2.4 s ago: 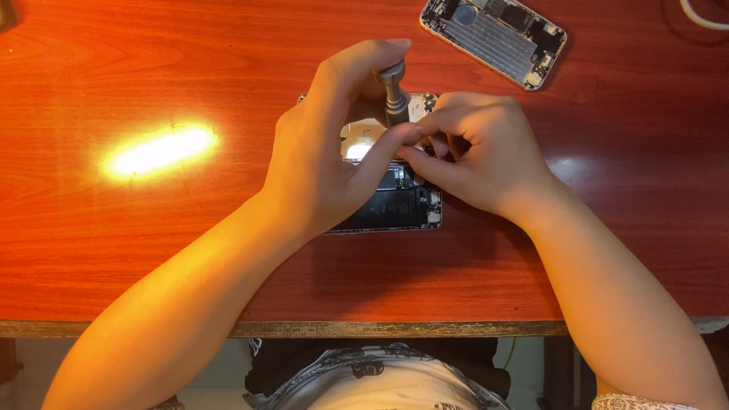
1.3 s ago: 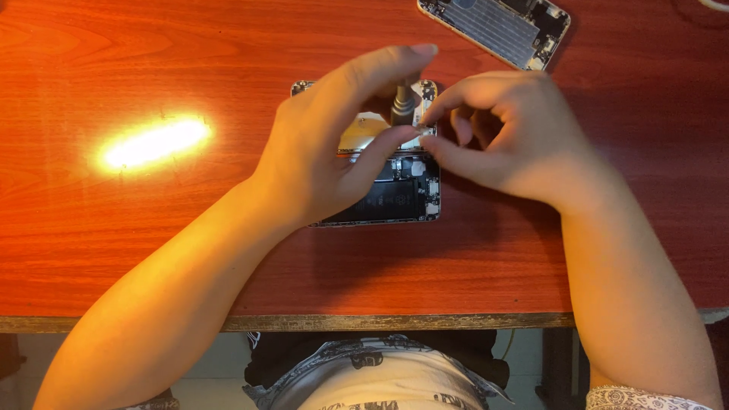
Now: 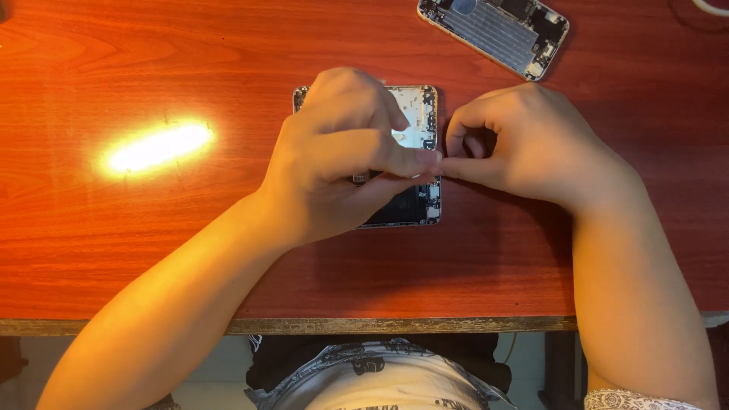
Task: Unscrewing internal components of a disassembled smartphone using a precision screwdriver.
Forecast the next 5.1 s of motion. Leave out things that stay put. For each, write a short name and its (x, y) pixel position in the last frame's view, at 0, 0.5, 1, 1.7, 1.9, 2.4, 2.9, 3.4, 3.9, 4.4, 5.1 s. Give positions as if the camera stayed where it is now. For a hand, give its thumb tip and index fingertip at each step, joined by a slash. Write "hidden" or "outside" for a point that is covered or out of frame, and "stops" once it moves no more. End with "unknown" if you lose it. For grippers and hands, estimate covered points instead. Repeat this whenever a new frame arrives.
silver precision screwdriver: hidden hidden hidden (419, 137) (357, 61) (359, 65) (383, 85) (397, 107) (395, 103) (410, 124) (431, 154)
left hand: (434, 163)/(421, 169) (437, 161)/(412, 171) (418, 147)/(419, 160) (413, 152)/(445, 112) (373, 79)/(353, 12) (368, 85)/(356, 15) (403, 106)/(374, 23) (407, 124)/(399, 56) (412, 124)/(393, 50) (425, 152)/(414, 74) (433, 179)/(450, 115)
right hand: (437, 168)/(466, 168) (431, 168)/(468, 170) (433, 172)/(467, 168) (432, 173)/(472, 167) (433, 176)/(467, 167) (422, 152)/(432, 143) (393, 151)/(406, 143) (402, 146)/(408, 141) (402, 161)/(410, 132) (436, 163)/(470, 165) (448, 167)/(464, 164)

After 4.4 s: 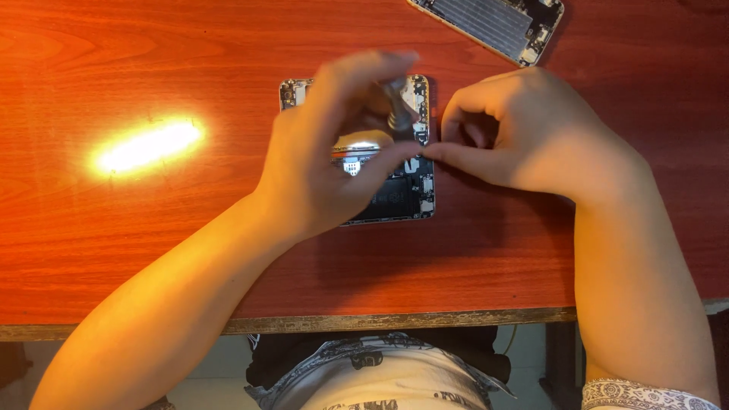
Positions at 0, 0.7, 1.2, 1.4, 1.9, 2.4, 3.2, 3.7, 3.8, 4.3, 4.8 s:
silver precision screwdriver: (400, 118) (423, 148) (430, 170) (430, 184) (425, 190) hidden hidden hidden hidden hidden (441, 175)
left hand: (416, 147)/(401, 66) (426, 174)/(441, 108) (434, 184)/(458, 145) (431, 184)/(464, 160) (438, 186)/(466, 165) (436, 171)/(449, 194) (425, 176)/(458, 162) (473, 198)/(453, 200) (456, 176)/(448, 195) (454, 188)/(449, 202) (436, 177)/(478, 150)
right hand: (429, 157)/(464, 158) (442, 161)/(458, 158) (445, 154)/(476, 160) (423, 160)/(465, 164) (438, 161)/(465, 161) (438, 162)/(470, 162) (414, 233)/(455, 182) (448, 199)/(453, 176) (418, 234)/(466, 184) (409, 238)/(452, 176) (412, 208)/(454, 175)

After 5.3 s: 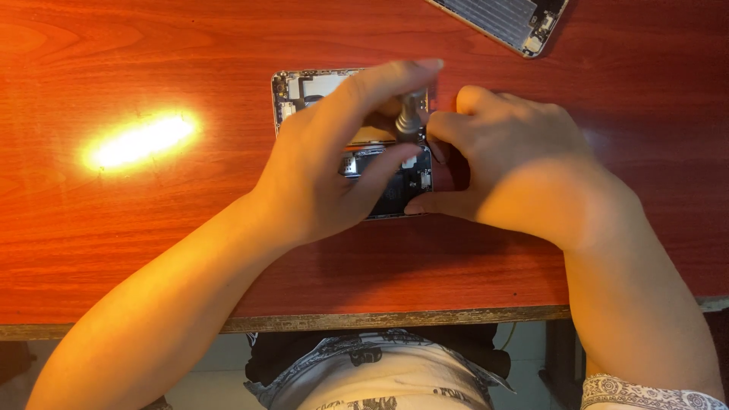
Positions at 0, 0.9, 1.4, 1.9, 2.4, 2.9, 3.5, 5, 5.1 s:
silver precision screwdriver: (409, 122) (356, 54) (372, 78) (372, 80) (368, 78) (374, 81) (372, 89) hidden hidden
left hand: (403, 147)/(423, 72) (359, 79)/(342, 8) (381, 100)/(357, 22) (383, 99)/(355, 21) (382, 101)/(349, 21) (385, 105)/(357, 23) (388, 117)/(354, 27) (458, 228)/(456, 243) (453, 225)/(461, 244)
right hand: (411, 205)/(441, 153) (414, 127)/(430, 116) (389, 123)/(403, 122) (390, 123)/(402, 121) (391, 121)/(403, 120) (390, 125)/(402, 121) (424, 128)/(433, 125) (450, 167)/(460, 157) (449, 165)/(459, 155)

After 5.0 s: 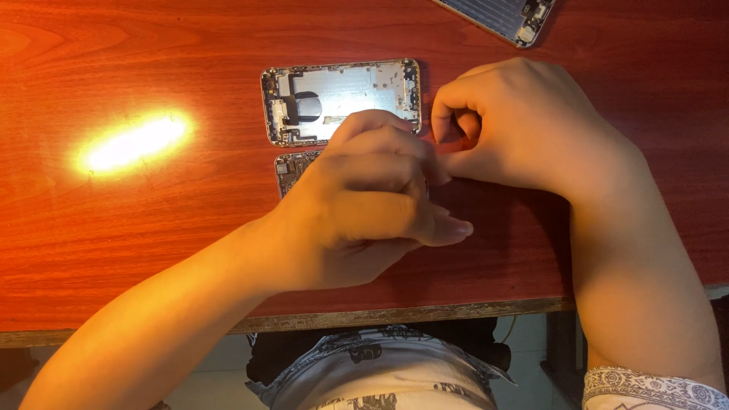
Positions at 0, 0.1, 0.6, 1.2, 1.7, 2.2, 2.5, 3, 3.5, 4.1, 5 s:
silver precision screwdriver: hidden hidden hidden (386, 98) (383, 96) (348, 77) (347, 77) (345, 84) (352, 85) (384, 114) (413, 149)
left hand: (453, 223)/(452, 238) (448, 220)/(456, 239) (446, 214)/(444, 228) (390, 119)/(390, 40) (401, 126)/(372, 36) (382, 106)/(308, 15) (383, 109)/(308, 17) (380, 115)/(298, 35) (382, 120)/(310, 38) (405, 148)/(380, 69) (421, 170)/(430, 114)
right hand: (445, 161)/(455, 150) (444, 158)/(455, 148) (443, 160)/(454, 147) (425, 153)/(455, 147) (417, 149)/(409, 143) (398, 132)/(408, 129) (397, 128)/(408, 117) (398, 125)/(413, 121) (399, 126)/(414, 121) (423, 152)/(452, 144) (432, 152)/(479, 153)

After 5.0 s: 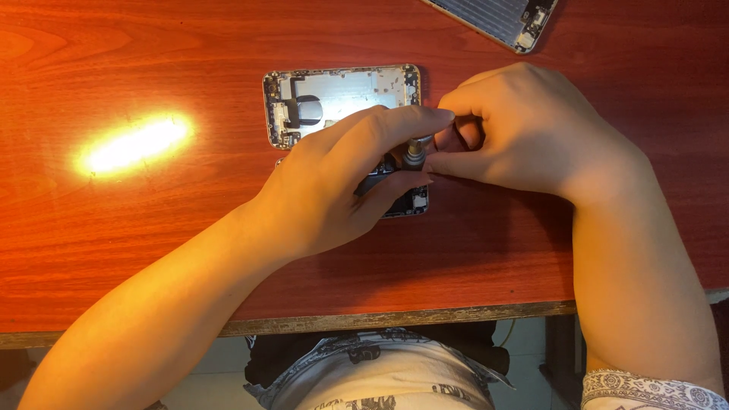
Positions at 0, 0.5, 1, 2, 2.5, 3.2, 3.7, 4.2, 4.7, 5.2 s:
silver precision screwdriver: (415, 154) (415, 156) (416, 158) (422, 172) hidden hidden hidden hidden (412, 141) (342, 56)
left hand: (422, 174)/(432, 120) (422, 174)/(435, 123) (423, 174)/(436, 123) (423, 172)/(455, 139) (439, 185)/(454, 169) (462, 189)/(458, 208) (461, 185)/(455, 204) (432, 166)/(442, 192) (414, 157)/(433, 103) (357, 78)/(331, 3)
right hand: (433, 156)/(479, 157) (435, 158)/(480, 155) (435, 157)/(479, 154) (440, 152)/(465, 161) (436, 160)/(464, 161) (433, 165)/(465, 161) (438, 168)/(459, 161) (436, 166)/(472, 159) (427, 161)/(463, 159) (417, 149)/(450, 142)

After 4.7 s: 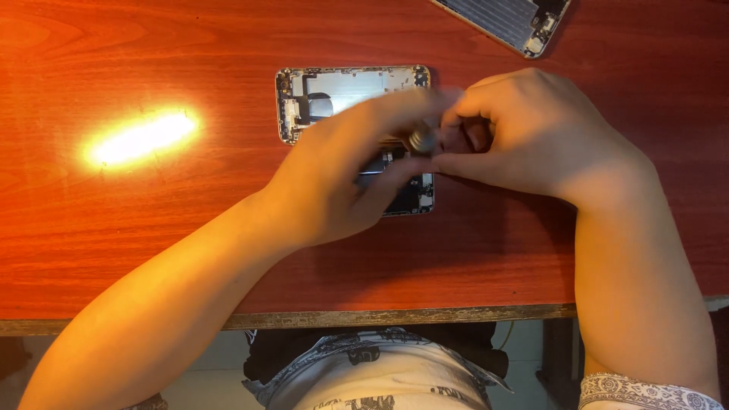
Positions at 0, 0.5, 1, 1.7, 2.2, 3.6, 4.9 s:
silver precision screwdriver: (421, 140) (357, 54) (372, 68) (396, 96) (397, 98) (365, 98) hidden
left hand: (423, 155)/(445, 102) (370, 77)/(350, 1) (382, 95)/(369, 5) (398, 110)/(412, 51) (401, 110)/(410, 57) (371, 124)/(381, 50) (384, 148)/(353, 149)
right hand: (433, 162)/(469, 161) (424, 149)/(457, 143) (392, 137)/(395, 119) (408, 130)/(444, 143) (405, 133)/(416, 131) (423, 158)/(470, 153) (422, 158)/(464, 152)

